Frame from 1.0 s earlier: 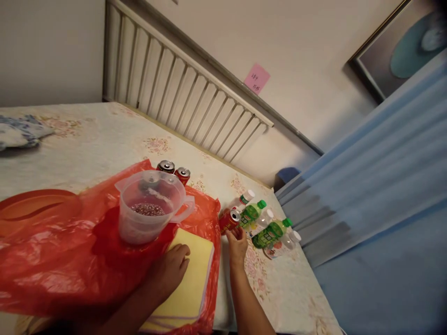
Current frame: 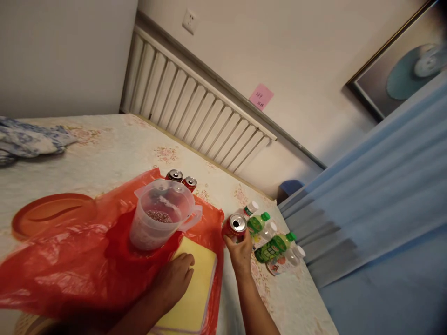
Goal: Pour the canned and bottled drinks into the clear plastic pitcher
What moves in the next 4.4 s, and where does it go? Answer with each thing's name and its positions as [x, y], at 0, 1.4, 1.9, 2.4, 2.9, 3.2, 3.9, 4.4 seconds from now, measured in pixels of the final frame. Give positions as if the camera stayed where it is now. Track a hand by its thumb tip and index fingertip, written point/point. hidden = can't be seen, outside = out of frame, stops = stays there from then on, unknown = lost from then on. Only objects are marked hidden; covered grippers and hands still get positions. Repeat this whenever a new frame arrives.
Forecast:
red drink can: [235, 228] [198, 194] [196, 194] [196, 193] [191, 194] [190, 196] [207, 200] [195, 204]
right hand: [226, 233]/[236, 223] [209, 194]/[202, 177] [208, 191]/[198, 176] [208, 188]/[196, 174] [204, 188]/[191, 175] [203, 191]/[191, 177] [200, 209]/[202, 203] [184, 214]/[187, 213]

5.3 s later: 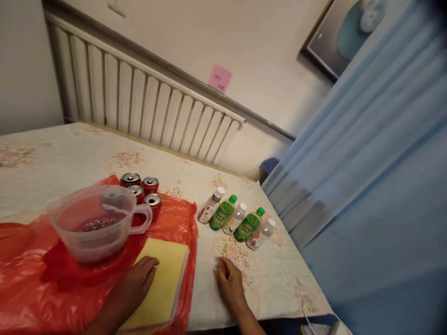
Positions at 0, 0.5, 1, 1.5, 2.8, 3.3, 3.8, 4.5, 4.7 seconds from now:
right hand: [220, 271]/[216, 260] [230, 282]/[225, 271] [230, 283]/[225, 273] [229, 283]/[224, 275] [228, 274]/[224, 269] [164, 246]/[156, 239] [181, 243]/[177, 239] [175, 222]/[180, 213] [166, 219]/[172, 208]

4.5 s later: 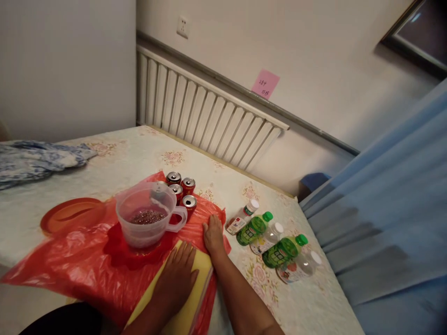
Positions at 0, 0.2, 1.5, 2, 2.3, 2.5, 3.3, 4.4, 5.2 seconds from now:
right hand: [205, 223]/[210, 215] [197, 219]/[204, 209] [215, 209]/[219, 205] unknown

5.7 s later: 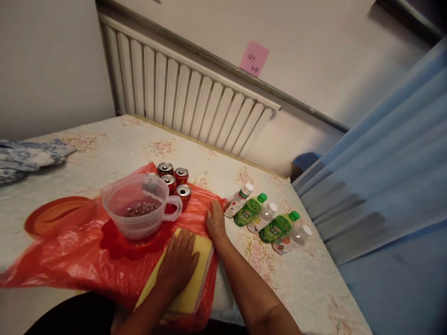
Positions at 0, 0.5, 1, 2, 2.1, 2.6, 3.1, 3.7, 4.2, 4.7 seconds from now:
yellow paper pad: [180, 273] [180, 273] [180, 273] [180, 273] [181, 273] [186, 266] [186, 260] stops
left hand: [195, 252]/[194, 236] [196, 250]/[195, 233] [154, 280]/[155, 267] [148, 293]/[144, 295] [148, 293]/[144, 295] [154, 279]/[152, 284] [153, 274]/[153, 279] [149, 277]/[148, 285] [146, 283]/[146, 289] [178, 269]/[182, 252]
right hand: [210, 211]/[210, 201] [238, 261]/[233, 254] [238, 260]/[233, 254] [209, 248]/[208, 246] [209, 247]/[208, 245] [213, 240]/[213, 239] [208, 227]/[212, 221] [209, 235]/[209, 232] [210, 234]/[209, 229] [186, 249]/[184, 235]

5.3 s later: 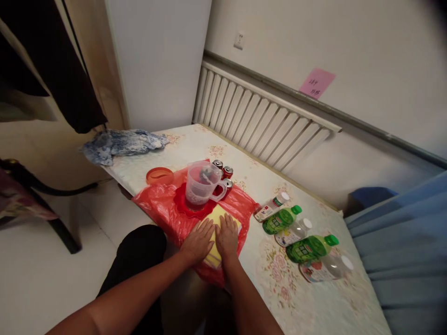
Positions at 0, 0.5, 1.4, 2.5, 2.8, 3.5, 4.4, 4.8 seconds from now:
clear bottle with white and pink label: [325, 268] [325, 268] [325, 268] [325, 268] [325, 268] [326, 264] [302, 270] [267, 258]
white bottle cap: [347, 263] [347, 263] [347, 263] [347, 263] [347, 263] [347, 263] [325, 265] [284, 250]
right hand: [218, 226]/[220, 217] [218, 228]/[220, 220] [220, 233]/[221, 224] [256, 269]/[255, 258] [300, 277]/[299, 272] [316, 264]/[323, 262] [293, 270]/[300, 268] [261, 264]/[268, 253]

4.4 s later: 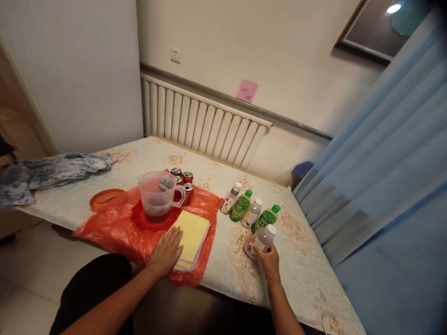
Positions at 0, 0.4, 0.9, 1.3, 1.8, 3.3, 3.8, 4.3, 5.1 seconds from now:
clear bottle with white and pink label: [260, 242] [231, 243] [223, 247] [224, 249] [224, 247] [206, 196] [186, 177] [181, 176] [172, 172]
white bottle cap: [271, 230] [239, 229] [228, 232] [230, 232] [230, 232] [180, 234] hidden hidden hidden
left hand: [181, 246]/[184, 232] [186, 243]/[186, 230] [224, 239]/[232, 223] [230, 238]/[234, 231] [229, 239]/[234, 231] [182, 239]/[187, 228] stops
right hand: [255, 245]/[261, 242] [228, 250]/[233, 239] [217, 255]/[223, 240] [216, 256]/[222, 243] [215, 255]/[221, 242] [205, 207]/[205, 194] [198, 180]/[190, 170] [194, 173]/[187, 167] [175, 167]/[171, 165]

